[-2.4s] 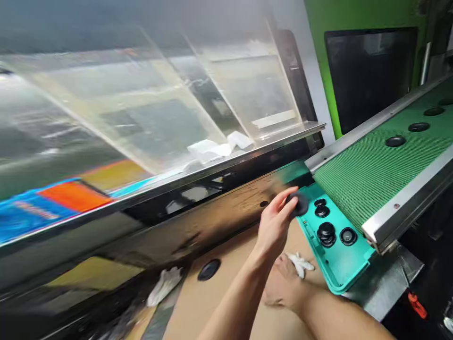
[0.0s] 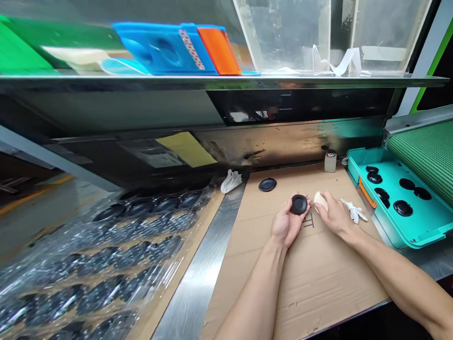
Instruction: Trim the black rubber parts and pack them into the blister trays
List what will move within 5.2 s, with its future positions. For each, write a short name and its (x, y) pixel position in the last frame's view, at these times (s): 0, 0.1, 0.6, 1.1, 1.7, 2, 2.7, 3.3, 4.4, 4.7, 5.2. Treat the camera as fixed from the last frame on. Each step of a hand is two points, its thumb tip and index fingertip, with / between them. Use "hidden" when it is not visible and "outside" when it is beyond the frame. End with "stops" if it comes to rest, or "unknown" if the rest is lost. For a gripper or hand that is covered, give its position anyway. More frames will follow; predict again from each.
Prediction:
black round rubber part: (299, 204) (291, 202) (290, 207) (318, 216) (316, 214) (307, 208) (309, 214) (313, 216) (312, 217) (310, 215) (310, 212)
cream half-round sponge: (320, 200) (321, 211) (318, 213) stops
small white wiping cloth: (355, 212) (355, 212) (343, 198) (334, 149) (331, 148) (333, 147) (317, 207) (315, 207) (306, 209) (315, 199) (308, 181)
left hand: (293, 197)/(300, 191) (280, 196)/(294, 193) (278, 200)/(299, 199) (309, 199)/(329, 210) (304, 197)/(325, 206) (295, 194)/(313, 200) (303, 199)/(316, 210) (306, 200)/(320, 215) (304, 202)/(315, 209) stops
right hand: (317, 204)/(320, 198) (326, 198)/(328, 196) (347, 198)/(348, 201) (338, 150)/(336, 149) (335, 150)/(332, 150) (328, 138)/(329, 141) (313, 206)/(311, 205) (314, 207)/(314, 208) (312, 209)/(307, 210) (319, 200)/(318, 199) (316, 181)/(317, 179)

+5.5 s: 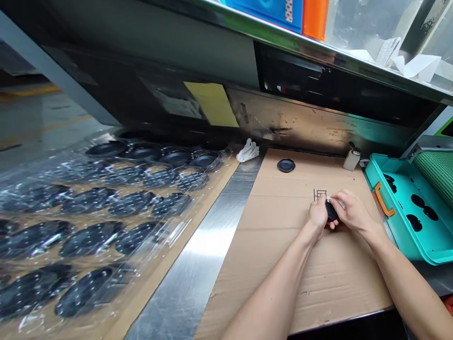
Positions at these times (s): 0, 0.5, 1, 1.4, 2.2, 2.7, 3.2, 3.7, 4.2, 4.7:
black round rubber part: (331, 211) (331, 210) (332, 212) (333, 214) (320, 204) (318, 200) (321, 200) (332, 199) (326, 193) (329, 194)
cream half-round sponge: (351, 211) (351, 211) (351, 211) (351, 211) (351, 211) (342, 209) (340, 197) (347, 201) (346, 206) (346, 206)
small white wiping cloth: (329, 199) (347, 206) (334, 202) (339, 202) (361, 221) (377, 218) (377, 218) (377, 218) (362, 204) (362, 197)
left hand: (326, 194)/(336, 207) (326, 193)/(336, 207) (326, 196)/(337, 214) (329, 197)/(338, 217) (316, 199)/(329, 198) (311, 191)/(325, 194) (319, 193)/(328, 191) (346, 207)/(333, 180) (339, 203)/(314, 178) (339, 205)/(322, 185)
right hand: (333, 201)/(330, 204) (339, 201)/(336, 203) (335, 204)/(332, 205) (336, 204)/(333, 207) (358, 202)/(357, 205) (339, 210)/(337, 200) (327, 208)/(325, 200) (345, 202)/(349, 193) (360, 208)/(360, 200) (362, 198)/(362, 197)

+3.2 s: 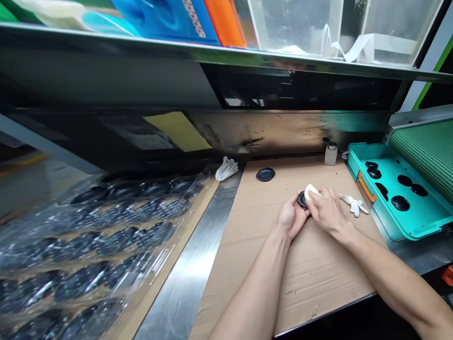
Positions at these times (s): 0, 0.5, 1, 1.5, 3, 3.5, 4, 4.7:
black round rubber part: (302, 199) (307, 195) (297, 191) (298, 191) (266, 179) stops
black round rubber part: hidden hidden hidden hidden outside outside (445, 143) (294, 198)
cream half-round sponge: (311, 193) (326, 194) (329, 199) (329, 199) (329, 199) (329, 199) (329, 199) (317, 188)
small white wiping cloth: (354, 205) (354, 205) (344, 195) (342, 188) hidden hidden hidden (350, 196)
left hand: (297, 193)/(306, 189) (319, 200)/(301, 177) (310, 199)/(271, 179) (311, 201)/(277, 185) (280, 182)/(274, 175) outside/(439, 137) outside/(437, 135) (295, 194)/(297, 189)
right hand: (306, 205)/(304, 198) (326, 195)/(329, 186) (345, 198)/(345, 191) (345, 188)/(346, 187) (338, 193)/(338, 189) unknown

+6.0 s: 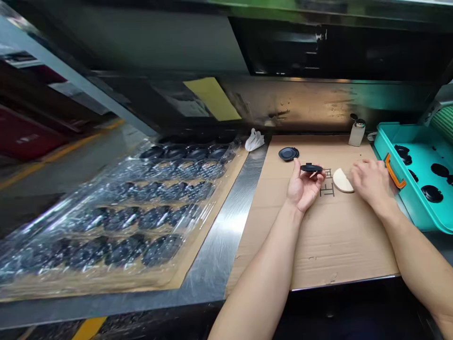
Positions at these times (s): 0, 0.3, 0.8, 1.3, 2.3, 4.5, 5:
black round rubber part: (311, 169) (311, 169) (318, 171) (322, 174) (313, 174) (284, 191) (284, 191)
black round rubber part: (432, 194) (432, 194) (432, 194) (432, 194) (432, 194) (451, 193) (323, 173)
cream half-round sponge: (342, 181) (342, 181) (342, 181) (342, 181) (337, 178) hidden (353, 179)
small white wiping cloth: hidden (365, 169) (354, 169) (357, 169) (375, 179) stops
left hand: (298, 159)/(316, 162) (299, 160)/(318, 162) (305, 162)/(319, 159) (315, 167)/(326, 161) (306, 171)/(313, 159) (447, 206)/outside (319, 163)/(333, 163)
right hand: (354, 172)/(355, 168) (367, 172)/(368, 173) (354, 169)/(354, 168) (355, 172)/(356, 170) (332, 184)/(334, 180) unknown

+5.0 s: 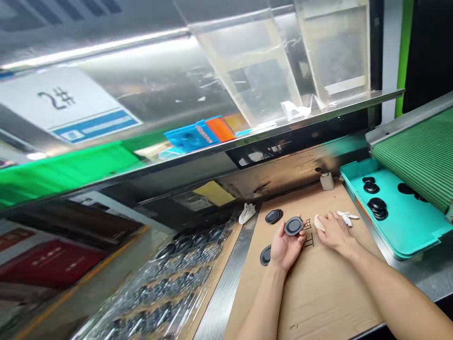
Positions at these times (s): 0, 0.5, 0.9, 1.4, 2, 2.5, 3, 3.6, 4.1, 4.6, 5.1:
black round rubber part: (294, 226) (292, 223) (284, 222) (297, 226) (305, 231) (296, 227) (303, 231) (297, 230) (302, 232) (303, 236) (307, 236)
cream half-round sponge: (319, 223) (306, 220) (307, 227) (310, 237) stops
small white wiping cloth: (347, 218) (347, 218) (347, 218) (316, 212) (317, 223) (319, 183) (320, 167) (302, 220) (304, 221) hidden hidden
left hand: (288, 218)/(300, 214) (287, 221)/(292, 216) (279, 221)/(285, 217) (293, 221)/(301, 219) (303, 226)/(311, 220) (292, 225)/(300, 215) (300, 223)/(309, 220) (291, 219)/(303, 221) (297, 219)/(310, 228) (301, 220)/(311, 229) (298, 220)/(316, 226)
right hand: (319, 227)/(318, 220) (310, 224)/(312, 213) (311, 229)/(314, 220) (320, 214)/(322, 216) (317, 221)/(319, 224) (321, 183)/(321, 183) (323, 167)/(325, 169) (299, 218)/(302, 220) (306, 223)/(308, 226) (308, 224)/(311, 227) (309, 226)/(312, 225)

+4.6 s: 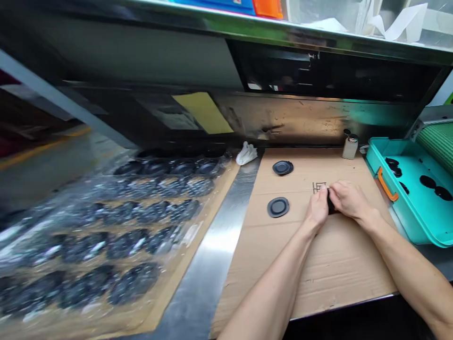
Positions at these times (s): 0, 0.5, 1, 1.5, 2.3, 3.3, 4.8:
black round rubber part: (330, 201) (334, 202) (336, 204) (320, 192) (318, 193) (322, 194) (326, 195)
cream half-round sponge: (349, 206) (349, 206) (349, 206) (349, 206) (326, 188) (337, 190) (339, 181)
small white wiping cloth: hidden hidden hidden (363, 186) (374, 205) stops
left hand: (329, 184)/(335, 197) (326, 184)/(338, 196) (331, 186)/(338, 198) (311, 183)/(329, 185) (318, 184)/(330, 182) stops
right hand: (334, 191)/(334, 195) (335, 194)/(334, 193) (335, 194)/(334, 197) (357, 185)/(359, 182) (321, 198)/(322, 190) (330, 199)/(332, 183) (334, 184)/(334, 179)

